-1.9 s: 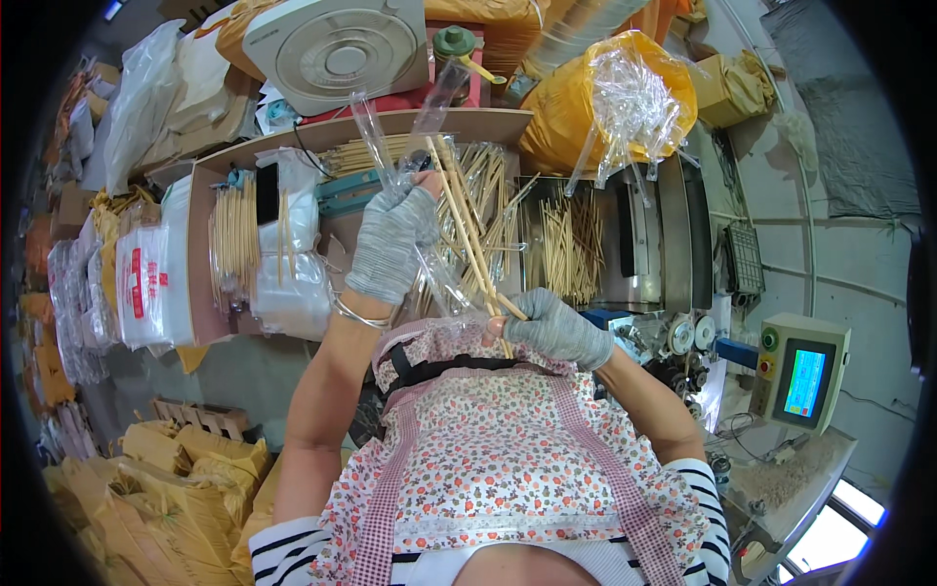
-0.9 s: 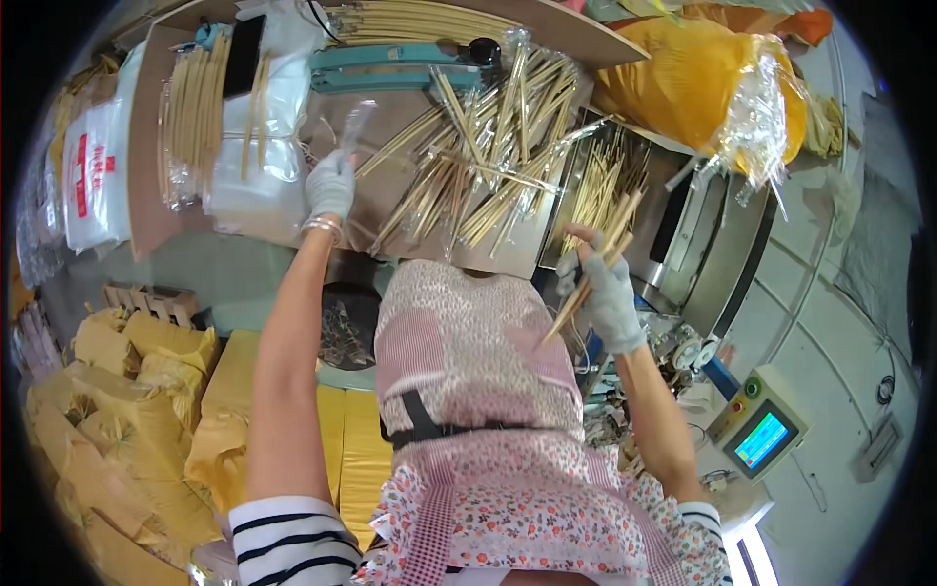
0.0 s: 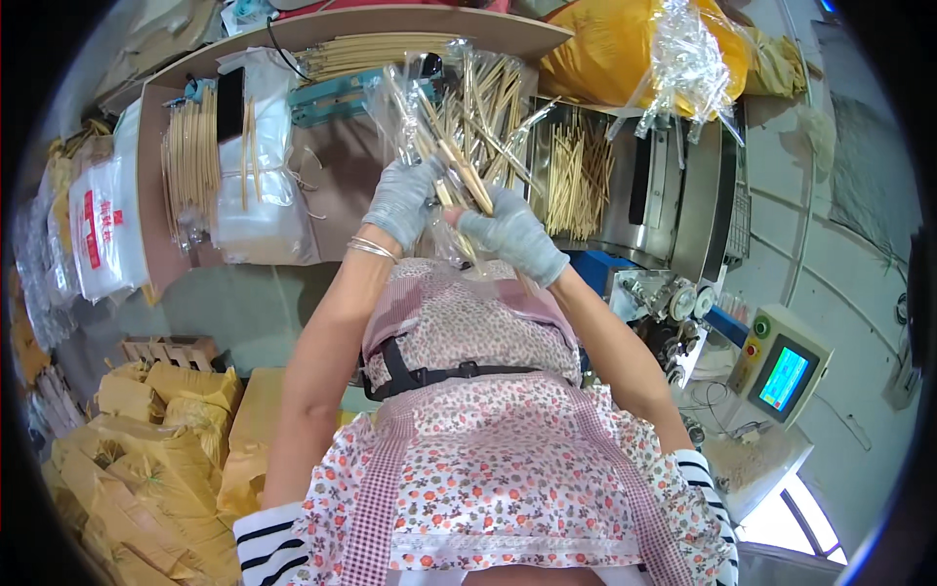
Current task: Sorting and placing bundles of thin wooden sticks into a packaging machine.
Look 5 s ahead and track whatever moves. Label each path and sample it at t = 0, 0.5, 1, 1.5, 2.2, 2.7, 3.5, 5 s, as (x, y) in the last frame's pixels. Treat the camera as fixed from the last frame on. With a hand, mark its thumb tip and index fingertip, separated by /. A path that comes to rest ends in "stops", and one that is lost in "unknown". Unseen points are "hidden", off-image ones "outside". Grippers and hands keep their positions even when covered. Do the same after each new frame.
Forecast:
bundle of wooden sticks: (471, 183) (580, 234) (583, 274) (726, 211) (730, 179) (602, 220) (665, 182) (566, 144)
bunch of clear plastic sleeves with sticks: (416, 154) (404, 131) (410, 119) (492, 141) (520, 169) (542, 147) (488, 206) (517, 225)
left hand: (444, 151)/(447, 154) (389, 77)/(413, 75) (428, 64)/(455, 70) (521, 155)/(519, 162) (531, 174)/(515, 208) (574, 171)/(564, 166) (516, 217)/(528, 181) (542, 199)/(509, 235)
right hand: (459, 204)/(462, 207) (553, 244)/(538, 255) (566, 303)/(557, 307) (730, 180)/(717, 178) (732, 153)/(705, 124) (610, 163)/(591, 179) (729, 163)/(715, 139) (589, 71)/(537, 70)

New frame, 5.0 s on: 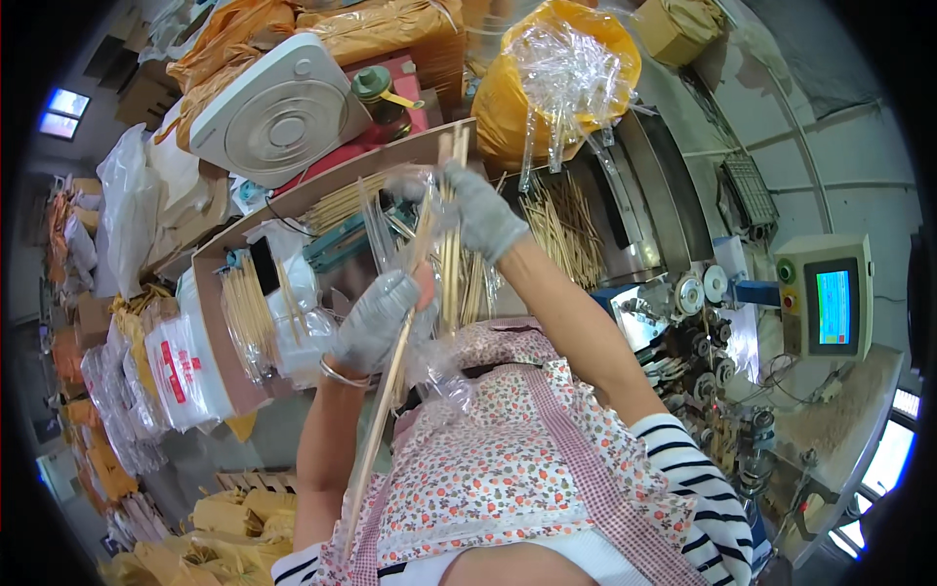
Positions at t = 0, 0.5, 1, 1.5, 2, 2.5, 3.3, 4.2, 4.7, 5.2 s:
bundle of wooden sticks: (454, 220) (525, 173) (551, 173) (469, 175) (625, 145) (640, 169) (555, 235) (497, 201) (688, 153) (741, 214)
bunch of clear plastic sleeves with sticks: (410, 293) (381, 321) (369, 257) (408, 236) (379, 251) (316, 266) (330, 238) (431, 238) (357, 261) outside
single wooden stick: hidden hidden hidden hidden hidden hidden hidden hidden (634, 112) (688, 167)
left hand: (414, 269)/(413, 301) (391, 313)/(392, 336) (372, 240)/(389, 218) (415, 213)/(424, 239) (384, 224)/(394, 245) (298, 233)/(309, 244) (329, 207)/(347, 211) (439, 255)/(443, 253) (361, 258)/(371, 264) outside
right hand: (437, 161)/(408, 181) (515, 124)/(495, 118) (530, 131)/(526, 135) (446, 183)/(445, 184) (659, 91)/(636, 83) (694, 121)/(677, 119) (518, 224)/(517, 222) (479, 211)/(468, 213) (729, 106)/(710, 103) (767, 181)/(754, 180)

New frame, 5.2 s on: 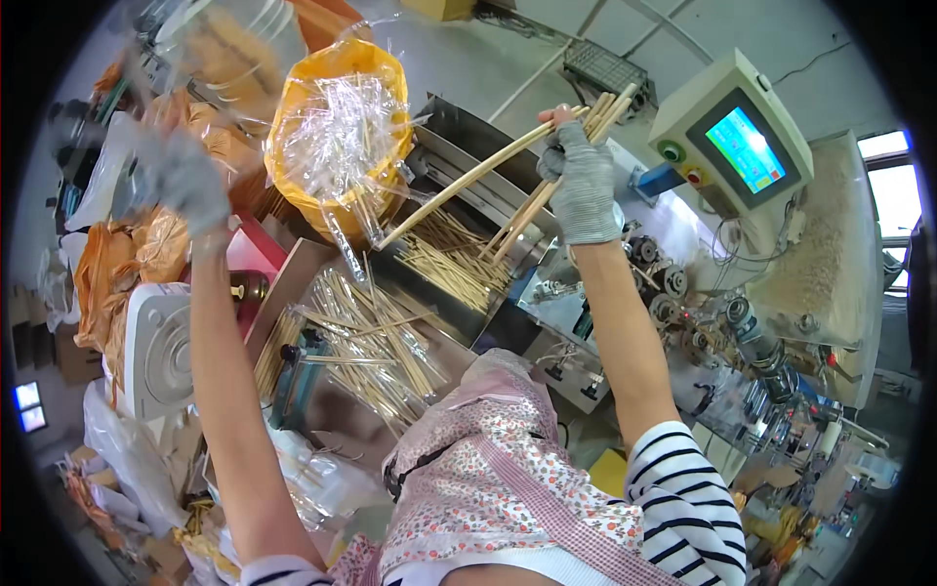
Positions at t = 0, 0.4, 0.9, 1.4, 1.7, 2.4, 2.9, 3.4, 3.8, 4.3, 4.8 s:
bundle of wooden sticks: (559, 173) (554, 185) (511, 165) (505, 169) (488, 183) (486, 200) (468, 309) (452, 256) hidden hidden hidden
bunch of clear plastic sleeves with sticks: (164, 132) (337, 126) hidden hidden hidden hidden hidden hidden hidden hidden hidden
single wooden stick: (468, 176) (476, 163) (434, 168) (441, 144) (437, 141) (337, 105) hidden hidden hidden hidden hidden
bundle of wooden sticks: hidden hidden hidden hidden hidden hidden hidden hidden hidden (378, 374) (373, 334)
bunch of clear plastic sleeves with sticks: hidden hidden hidden hidden hidden hidden hidden hidden hidden (353, 367) (375, 392)
left hand: (208, 160)/(195, 164) (345, 155)/(309, 145) (373, 197)/(383, 205) (369, 195)/(380, 213) (369, 189)/(380, 211) (315, 146)/(310, 152) (291, 369)/(293, 365) (382, 409)/(365, 427) (402, 383)/(384, 404) (337, 363)/(349, 352) (372, 389)/(393, 388)
right hand: (566, 112)/(551, 121) (568, 124)/(553, 133) (507, 116)/(490, 126) (499, 117)/(492, 124) (470, 132)/(479, 138) (494, 146)/(490, 153) (478, 282)/(480, 286) (441, 237)/(451, 230) (418, 326)/(413, 313) (402, 379)/(404, 387) (383, 353)/(391, 357)

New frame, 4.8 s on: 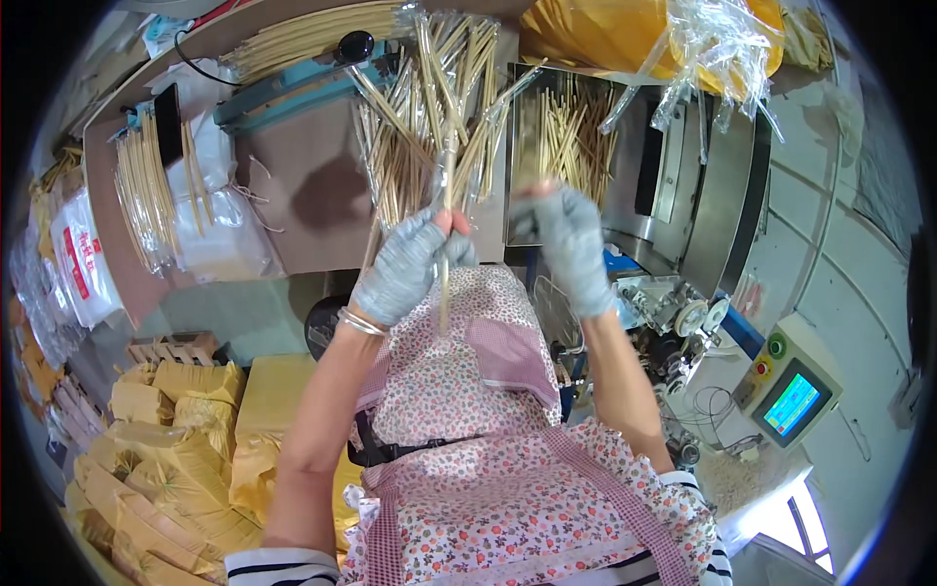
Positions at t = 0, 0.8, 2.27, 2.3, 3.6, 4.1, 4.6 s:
bundle of wooden sticks: (530, 161) (476, 182) (493, 274) (479, 265) (703, 20) (821, 252) (790, 351)
bunch of clear plastic sleeves with sticks: (445, 220) (365, 110) (368, 115) (370, 120) (408, 352) (329, 263) (356, 272)
left hand: (453, 217)/(471, 240) (376, 108)/(355, 117) (368, 103)/(383, 89) (368, 93)/(385, 80) (401, 325)/(398, 370) (322, 270)/(342, 326) (351, 271)/(370, 328)
right hand: (519, 197)/(507, 203) (523, 110)/(504, 109) (451, 253)/(453, 221) (434, 261)/(438, 234) (743, 15)/outside unknown

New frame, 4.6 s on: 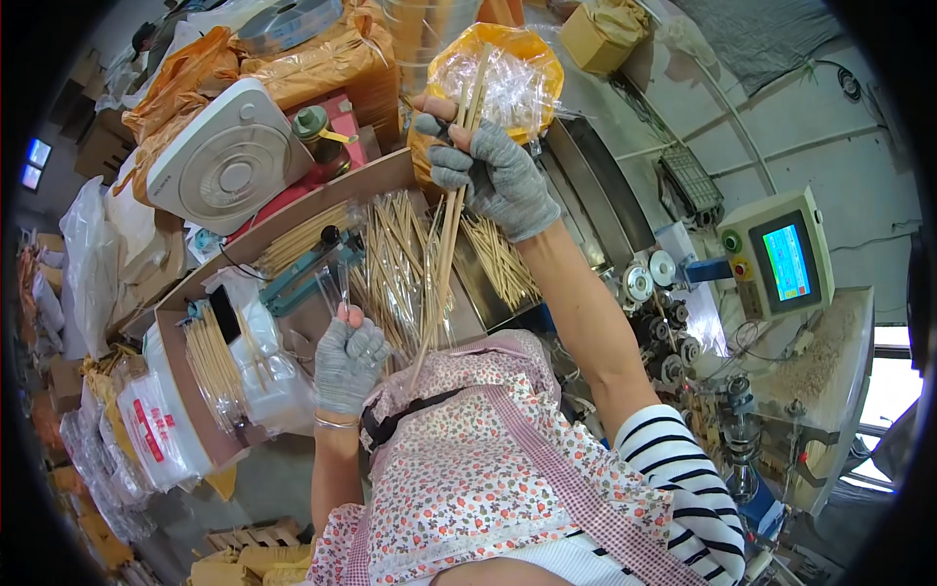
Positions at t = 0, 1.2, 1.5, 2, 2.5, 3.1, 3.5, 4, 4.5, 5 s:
bundle of wooden sticks: (457, 190) (421, 213) (413, 207) (463, 201) (457, 317) (491, 202) (488, 186) (475, 192) (535, 162) (547, 190)
bunch of clear plastic sleeves with sticks: (343, 300) (379, 264) (381, 263) (340, 262) (345, 244) (404, 262) (431, 287) (369, 275) (305, 297) (340, 105)
left hand: (342, 305)/(354, 325) (422, 284)/(416, 282) (417, 274)/(413, 277) (350, 249)/(371, 258) (342, 220)/(358, 228) (436, 278)/(434, 274) (449, 275)/(453, 282) (393, 265)/(405, 275) (315, 273)/(325, 276) (343, 93)/(362, 95)
right hand: (469, 126)/(423, 104) (375, 191)/(383, 190) (370, 177)/(376, 190) (453, 191)/(448, 220) (456, 320)/(468, 327) (459, 191)/(465, 176) (466, 154)/(457, 163) (457, 206)/(449, 187) (561, 167)/(548, 164) (551, 230)/(547, 232)

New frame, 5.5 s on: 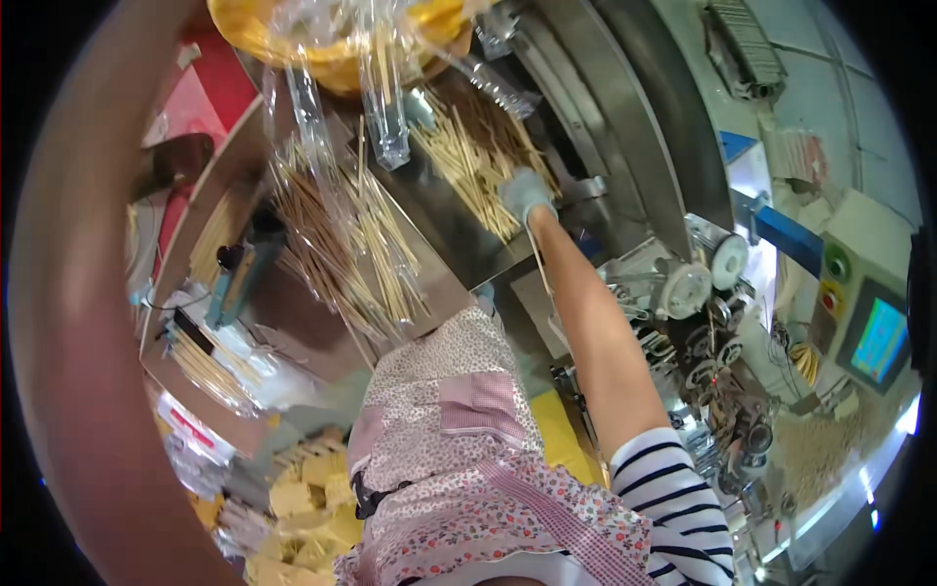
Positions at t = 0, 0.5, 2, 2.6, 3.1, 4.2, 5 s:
bundle of wooden sticks: (530, 227) (467, 170) hidden hidden hidden hidden hidden
pair of wooden sticks: hidden hidden (350, 393) (350, 409) (443, 331) (223, 404) (216, 489)
plastic-wrapped pair of sticks: hidden hidden hidden (305, 354) (298, 384) (294, 444) (298, 477)
left hand: (76, 134)/(81, 128) (179, 323)/(182, 315) (286, 332)/(301, 321) (268, 352)/(275, 346) (317, 424)/(329, 409) (337, 469)/(353, 469) (332, 485)/(349, 478)
right hand: (491, 186)/(500, 183) (453, 191)/(459, 172) (363, 421)/(367, 416) (376, 427)/(384, 416) (455, 370)/(454, 359) (235, 431)/(251, 408) (234, 499)/(236, 464)

